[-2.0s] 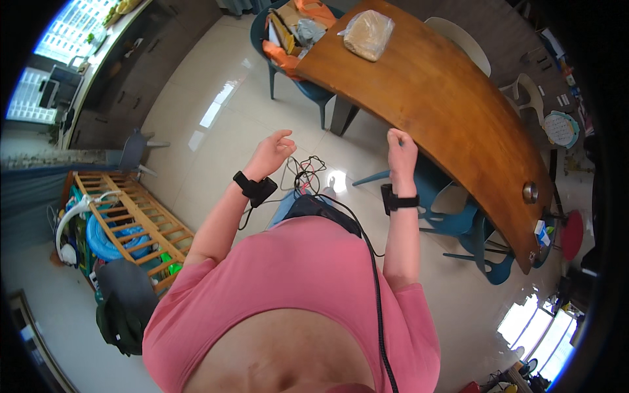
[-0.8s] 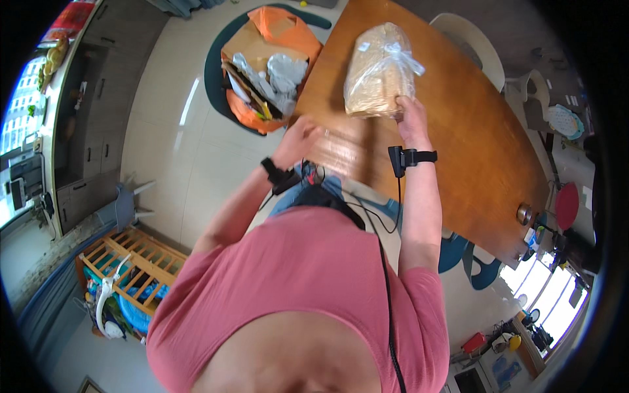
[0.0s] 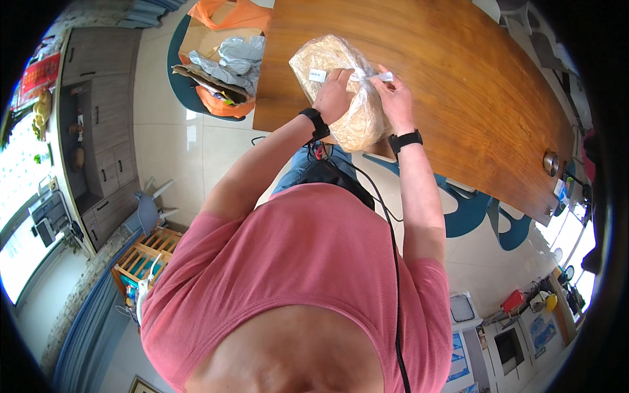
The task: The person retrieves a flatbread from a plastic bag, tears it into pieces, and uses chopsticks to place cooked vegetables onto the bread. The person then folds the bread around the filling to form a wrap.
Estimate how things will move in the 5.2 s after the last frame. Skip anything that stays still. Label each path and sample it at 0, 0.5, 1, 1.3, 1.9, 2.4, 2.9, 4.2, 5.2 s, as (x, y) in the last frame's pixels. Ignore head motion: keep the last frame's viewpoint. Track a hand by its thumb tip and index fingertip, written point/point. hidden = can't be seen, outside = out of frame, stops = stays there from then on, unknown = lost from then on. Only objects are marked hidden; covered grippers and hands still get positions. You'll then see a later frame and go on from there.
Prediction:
clear plastic bag of flatbread: (343, 90) (351, 96) (344, 99) (344, 102) (354, 104) (359, 99) (359, 104) (340, 86) (308, 85)
left hand: (354, 93)/(353, 72) (353, 79)/(356, 70) (351, 79)/(352, 73) (350, 82)/(353, 76) (339, 65)/(334, 62) (317, 87)/(327, 81) (334, 102)/(322, 97) (311, 64)/(319, 44) (303, 78)/(311, 59)
right hand: (375, 80)/(377, 74) (388, 68)/(384, 63) (366, 93)/(375, 85) (362, 83)/(366, 83) (387, 93)/(390, 91) (392, 110)/(393, 101) (378, 155)/(382, 154) (347, 86)/(356, 77) (335, 69)/(334, 62)

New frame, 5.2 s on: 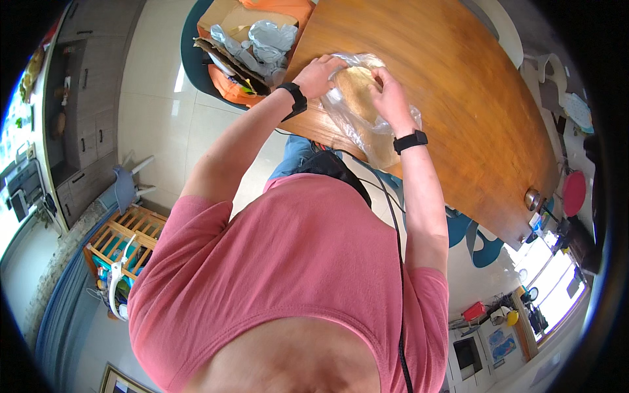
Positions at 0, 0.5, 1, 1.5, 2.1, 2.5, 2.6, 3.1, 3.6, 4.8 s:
clear plastic bag of flatbread: (362, 104) (378, 103) (376, 101) (375, 109) (376, 111) (384, 121) (388, 124) (379, 116) (397, 151) (383, 148)
long thin flatbread piece: hidden hidden (336, 108) (388, 138) (415, 215) (453, 169) (440, 156) (449, 172) stops
left hand: (331, 81)/(345, 65) (333, 87)/(344, 78) (331, 90)/(349, 86) (332, 93)/(345, 79) (353, 116)/(374, 111) (361, 107)/(378, 96) (358, 95)/(373, 83) (325, 57)/(322, 50) (407, 113)/(396, 115) (394, 124)/(390, 118)
right hand: (370, 84)/(372, 77) (346, 93)/(346, 94) (343, 119)/(339, 116) (387, 141)/(386, 129) (447, 235)/(449, 226) (467, 184)/(471, 180) (456, 176)/(461, 175) (416, 143)/(413, 134) (438, 145)/(438, 139) (416, 129)/(411, 121)

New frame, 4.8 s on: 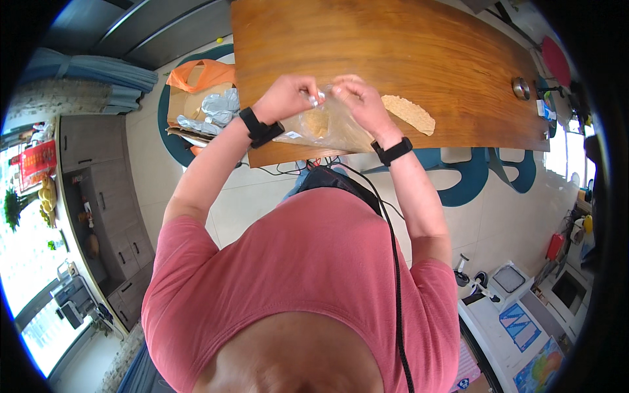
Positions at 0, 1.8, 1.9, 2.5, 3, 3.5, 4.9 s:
clear plastic bag of flatbread: (324, 124) (322, 128) (322, 127) (320, 127) (309, 104) (297, 83) (289, 84)
long thin flatbread piece: (409, 114) (409, 114) (409, 114) (409, 114) (409, 114) (402, 113) (450, 233)
left hand: (319, 101)/(311, 99) (325, 115)/(319, 114) (324, 118)/(319, 118) (309, 107)/(311, 106) (292, 79)/(285, 82) (310, 111)/(301, 96) (432, 211)/(439, 203)
right hand: (334, 91)/(331, 90) (343, 113)/(342, 115) (340, 116)/(338, 116) (322, 98)/(318, 98) (400, 84)/(399, 77) (411, 123)/(417, 109) (457, 253)/(461, 244)

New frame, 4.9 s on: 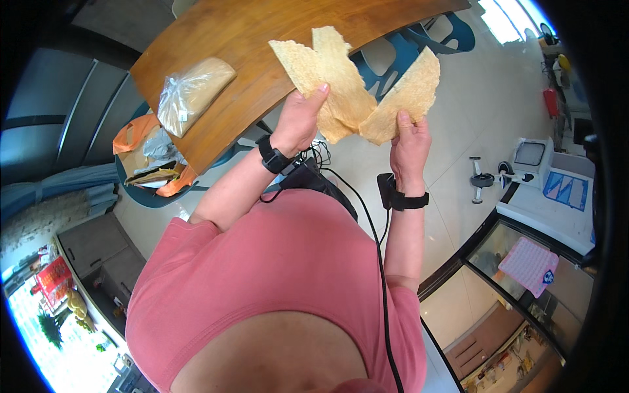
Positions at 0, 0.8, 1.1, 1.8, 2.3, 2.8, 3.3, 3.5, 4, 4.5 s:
long thin flatbread piece: (343, 81) (136, 78) (151, 55) (225, 31) (320, 51) (480, 238) (485, 317) (502, 313) (505, 337) (498, 362)
pointed thin flatbread piece: (305, 77) (184, 82) (197, 64) (214, 72) (193, 149) (460, 314) (493, 290) (505, 295) (503, 324) (499, 348)
half-oval flatbread piece: (405, 96) (299, 48) (288, 48) (265, 49) (265, 49) (265, 49) (265, 49) hidden hidden hidden
left hand: (324, 85)/(334, 77) (206, 75)/(208, 66) (223, 71)/(225, 61) (215, 87)/(222, 76) (192, 146)/(205, 143) (470, 307)/(472, 314) (500, 290)/(506, 285) (505, 297)/(512, 293) (502, 329)/(502, 329) (500, 347)/(504, 345)
right hand: (403, 111)/(403, 101) (290, 48)/(290, 44) (251, 53)/(250, 49) (280, 45)/(281, 40) (351, 81)/(354, 73) (472, 247)/(476, 243) (477, 317)/(480, 318) (494, 316)/(496, 317) (494, 332)/(494, 334) (490, 357)/(490, 358)

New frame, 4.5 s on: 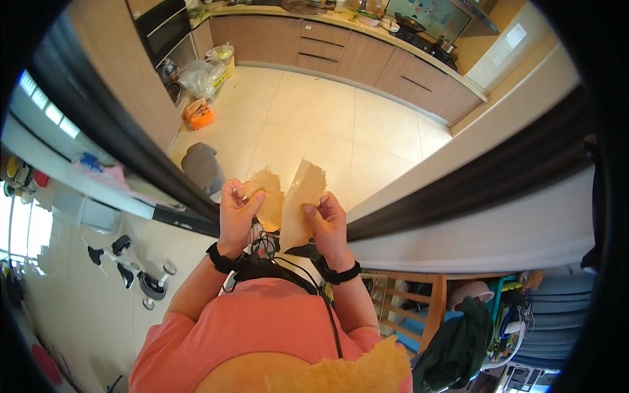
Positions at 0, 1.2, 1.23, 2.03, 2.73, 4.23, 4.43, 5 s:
long thin flatbread piece: (302, 204) (385, 52) (386, 51) (428, 43) (428, 37) (418, 30) (420, 29) (423, 26)
pointed thin flatbread piece: (266, 198) hidden hidden (409, 32) (418, 29) (413, 23) stops
left hand: (260, 192)/(246, 192) (381, 54)/(383, 57) (383, 53)/(385, 56) (410, 30)/(411, 34) (417, 26)/(419, 30) (416, 25)/(415, 26) (418, 25)/(417, 26) (421, 23)/(419, 23)
right hand: (306, 207)/(311, 201) (388, 54)/(389, 54) (390, 53)/(390, 53) (431, 44)/(431, 44) (430, 38)/(430, 36) (462, 22)/(461, 19) (463, 22)/(461, 19) (427, 30)/(428, 30)

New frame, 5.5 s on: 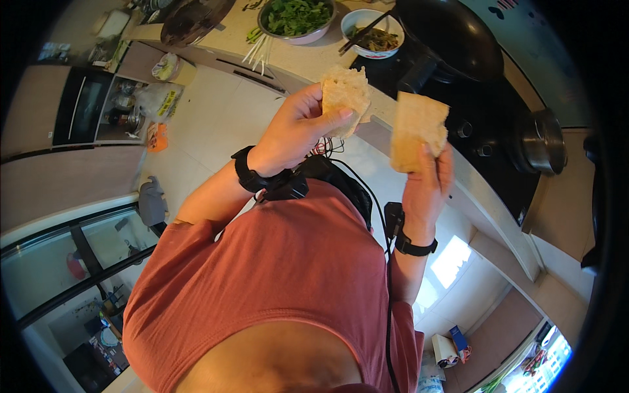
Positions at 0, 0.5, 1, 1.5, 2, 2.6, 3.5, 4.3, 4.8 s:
long thin flatbread piece: (419, 132) (316, 92) (249, 64) (251, 62) (286, 65) (292, 60) (285, 58) (295, 58) (309, 44)
pointed thin flatbread piece: (345, 99) (276, 73) (232, 55) (230, 56) (264, 54) (273, 50) (266, 45) (274, 47) (289, 37)
pair of dark chopsticks: (365, 31) (365, 31) (370, 41) (366, 39) (397, 63) (387, 55) (355, 3) (402, 60) (396, 53)
left hand: (349, 112)/(358, 92) (272, 65)/(291, 63) (221, 43)/(242, 47) (213, 46)/(239, 44) (250, 43)/(276, 45) (258, 41)/(282, 45) (250, 34)/(277, 39) (256, 38)/(280, 42) (270, 29)/(296, 32)
right hand: (425, 147)/(427, 134) (321, 92)/(333, 81) (376, 38)/(374, 32) (366, 38)/(366, 35) (395, 56)/(398, 55) (389, 48)/(390, 47) (392, 4)/outside (403, 55)/(404, 56) (403, 46)/(403, 47)

